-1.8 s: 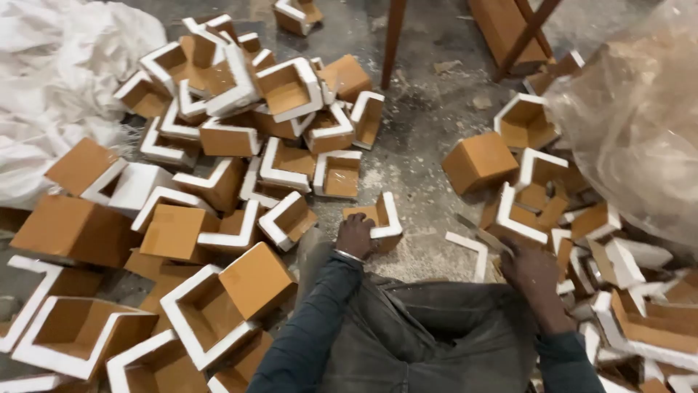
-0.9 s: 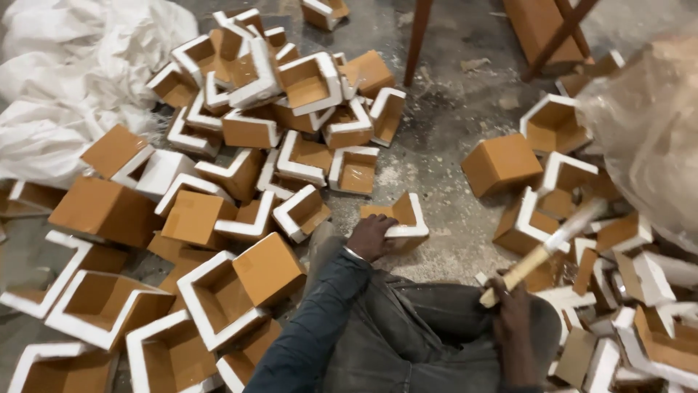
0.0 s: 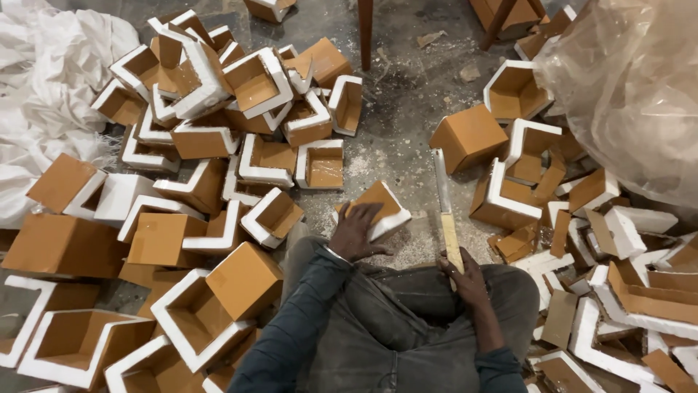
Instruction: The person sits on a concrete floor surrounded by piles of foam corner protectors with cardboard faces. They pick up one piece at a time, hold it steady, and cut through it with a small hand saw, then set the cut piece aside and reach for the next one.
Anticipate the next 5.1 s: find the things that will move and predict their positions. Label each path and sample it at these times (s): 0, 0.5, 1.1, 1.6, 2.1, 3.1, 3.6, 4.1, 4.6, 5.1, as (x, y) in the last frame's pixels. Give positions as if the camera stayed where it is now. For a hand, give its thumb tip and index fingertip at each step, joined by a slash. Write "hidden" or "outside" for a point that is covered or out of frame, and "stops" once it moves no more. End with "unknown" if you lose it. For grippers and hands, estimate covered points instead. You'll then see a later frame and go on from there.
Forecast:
small hand saw with a pale wooden handle: (446, 215) (443, 216) (425, 224) (455, 211) (449, 219) (431, 236) (429, 237) (432, 242) (431, 243) (407, 224)
cardboard-faced foam corner protector: (377, 213) (390, 210) (403, 210) (383, 199) (374, 208) (384, 200) (382, 196) (383, 200) (382, 198) (380, 195)
left hand: (389, 252)/(381, 204) (352, 226)/(360, 191) (374, 214)/(375, 183) (392, 219)/(384, 199) (378, 224)/(375, 211) (384, 223)/(386, 213) (387, 221)/(387, 207) (391, 224)/(388, 208) (385, 217)/(385, 206) (390, 216)/(387, 205)
right hand: (444, 261)/(442, 254) (441, 262)/(440, 255) (431, 267)/(443, 252) (448, 256)/(449, 249) (442, 258)/(448, 250) (426, 253)/(428, 248) (425, 252)/(426, 248) (427, 258)/(429, 253) (429, 259)/(432, 250) (409, 246)/(417, 238)

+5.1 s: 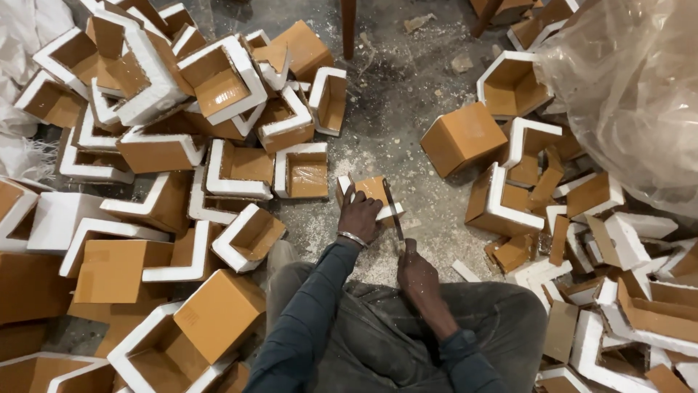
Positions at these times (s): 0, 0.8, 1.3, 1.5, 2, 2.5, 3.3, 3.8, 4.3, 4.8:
small hand saw with a pale wooden handle: (398, 229) (391, 214) (391, 212) (389, 207) (391, 228) (393, 231) (379, 209) (376, 207) (373, 202) (384, 232)
cardboard-faced foam corner protector: (369, 199) (371, 195) (371, 193) (370, 193) (368, 192) (367, 191) (366, 190) (367, 187) (367, 186) (372, 227)
left hand: (380, 222)/(377, 210) (372, 210)/(376, 204) (376, 216)/(378, 202) (373, 211)/(376, 202) (371, 215)/(371, 206) (370, 212)/(369, 205) (376, 211)/(371, 199) (378, 213)/(370, 200) (375, 206)/(369, 199) (383, 223)/(369, 192)
right hand: (402, 254)/(409, 244) (394, 241)/(401, 237) (393, 239)/(399, 234) (394, 230)/(399, 226) (400, 258)/(407, 247) (400, 255)/(407, 246) (385, 231)/(391, 223) (383, 227)/(387, 223) (379, 228)/(385, 219) (388, 252)/(393, 245)

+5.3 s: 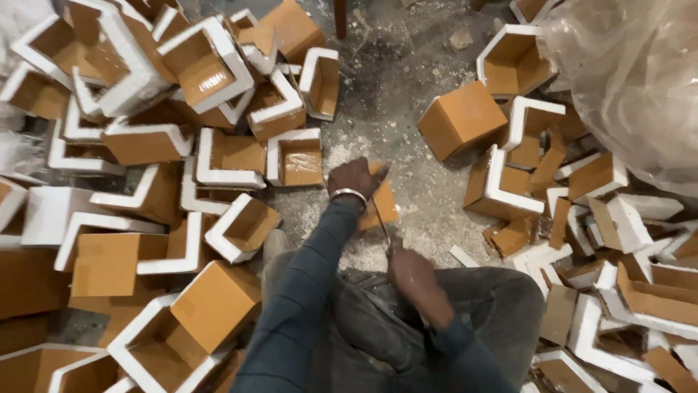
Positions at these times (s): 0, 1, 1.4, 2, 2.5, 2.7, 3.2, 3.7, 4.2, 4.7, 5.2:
small hand saw with a pale wooden handle: (383, 225) (381, 222) (382, 221) (376, 204) (381, 221) (383, 229) (381, 227) (378, 210) (375, 206) (378, 218) (377, 230)
cardboard-faced foam corner protector: (373, 200) (372, 191) (368, 189) (370, 186) (369, 186) (368, 188) (368, 188) (368, 185) (369, 188) stops
left hand: (390, 166)/(364, 176) (387, 160)/(363, 167) (380, 151)/(359, 163) (385, 156)/(365, 162) (383, 149)/(363, 163) stops
right hand: (391, 254)/(399, 248) (386, 247)/(392, 239) (390, 252)/(392, 241) (379, 229)/(383, 221) (383, 242)/(388, 237) (385, 251)/(394, 247) (385, 252)/(392, 247) (385, 237)/(387, 230) (379, 234)/(383, 227) (382, 242)/(383, 236) (387, 258)/(391, 240)

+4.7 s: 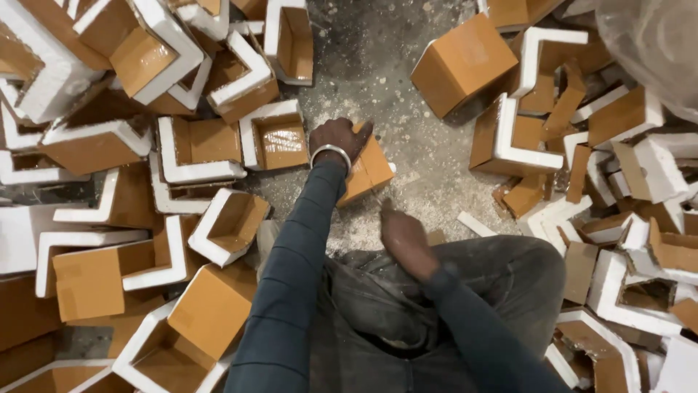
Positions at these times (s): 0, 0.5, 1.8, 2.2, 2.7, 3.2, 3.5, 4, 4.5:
small hand saw with a pale wooden handle: (377, 194) (379, 205) (375, 207) (363, 184) (363, 189) (393, 238) (392, 244) (473, 280) (429, 189)
cardboard-faced foam corner protector: (361, 165) (363, 167) (349, 177) (347, 173) (347, 175) (346, 177) (341, 183) (337, 188) (338, 222)
L-shaped foam and cardboard offcut: hidden hidden hidden hidden hidden (370, 171) (370, 171) (422, 198) (418, 178)
left hand: (372, 123)/(349, 140) (373, 123)/(350, 138) (357, 120)/(336, 135) (358, 115)/(336, 129) (358, 118)/(336, 133) (357, 119)/(339, 134) (356, 127)/(338, 143) (320, 131)/(311, 139) (312, 168)/(309, 174)
right hand: (385, 219)/(386, 211) (393, 234)/(395, 214) (388, 238)/(391, 226) (376, 214)/(378, 208) (375, 216)/(375, 202) (415, 279)/(412, 254) (423, 295)/(421, 272) (492, 324)/(499, 301) (429, 211)/(462, 185)

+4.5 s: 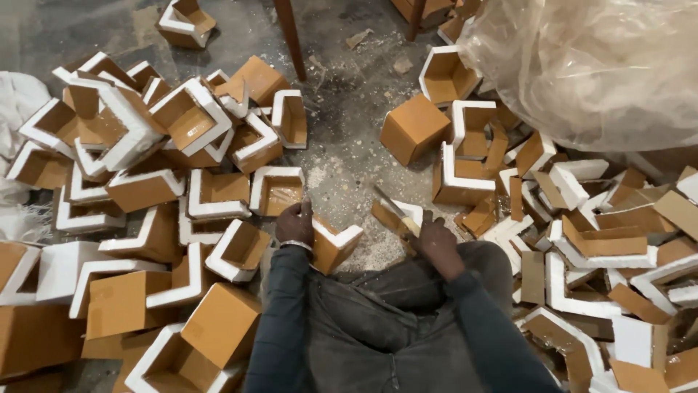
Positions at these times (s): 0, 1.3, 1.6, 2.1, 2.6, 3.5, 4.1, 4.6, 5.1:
small hand saw with a pale wooden handle: (404, 217) (381, 239) (412, 249) (417, 239) (458, 225) (456, 239) stops
cardboard-faced foam corner protector: (330, 242) (339, 221) (290, 211) (127, 208) (165, 218) stops
cardboard-faced foam corner protector: (460, 178) (460, 178) (460, 178) (460, 178) (456, 184) (383, 212) (380, 212) stops
left hand: (309, 200)/(306, 208) (284, 213)/(310, 215) (243, 203)/(257, 210) (133, 227)/(128, 232) (297, 231)/(288, 223) (401, 237)/(371, 202) (372, 249)/(376, 224) (356, 221)/(340, 196) (361, 237)/(352, 206)
right hand: (405, 235)/(429, 213) (389, 258)/(396, 240) (408, 269)/(417, 254) (415, 258)/(422, 242) (452, 229)/(457, 213) (451, 270)/(458, 251) stops

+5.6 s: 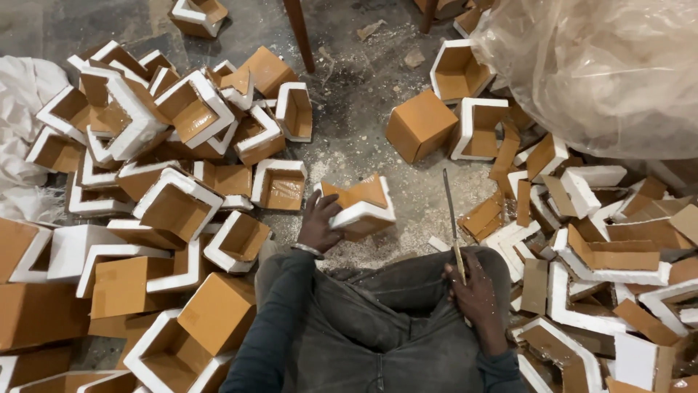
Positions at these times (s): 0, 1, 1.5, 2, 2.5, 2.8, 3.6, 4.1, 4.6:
small hand saw with a pale wooden handle: (456, 242) (371, 203) (367, 203) (361, 191) (362, 193) (373, 214) (371, 213) (363, 208) (364, 222)
cardboard-faced foam corner protector: (359, 207) (343, 184) (344, 183) (342, 177) (344, 177) (345, 176) (346, 175) (345, 184) (348, 210)
left hand: (348, 237)/(344, 206) (347, 203)/(350, 191) (348, 203)/(350, 191) (346, 201)/(346, 190) (353, 201)/(348, 192) (347, 194)/(349, 191) (353, 193)/(350, 187) (356, 203)/(348, 192) (370, 191)/(348, 184)
right hand: (447, 267)/(453, 254) (378, 228)/(381, 216) (376, 229)/(379, 218) (370, 219)/(375, 204) (371, 216)/(375, 208) (383, 235)/(386, 220) (380, 235)/(384, 222) (369, 223)/(373, 221) (371, 233)/(374, 228)

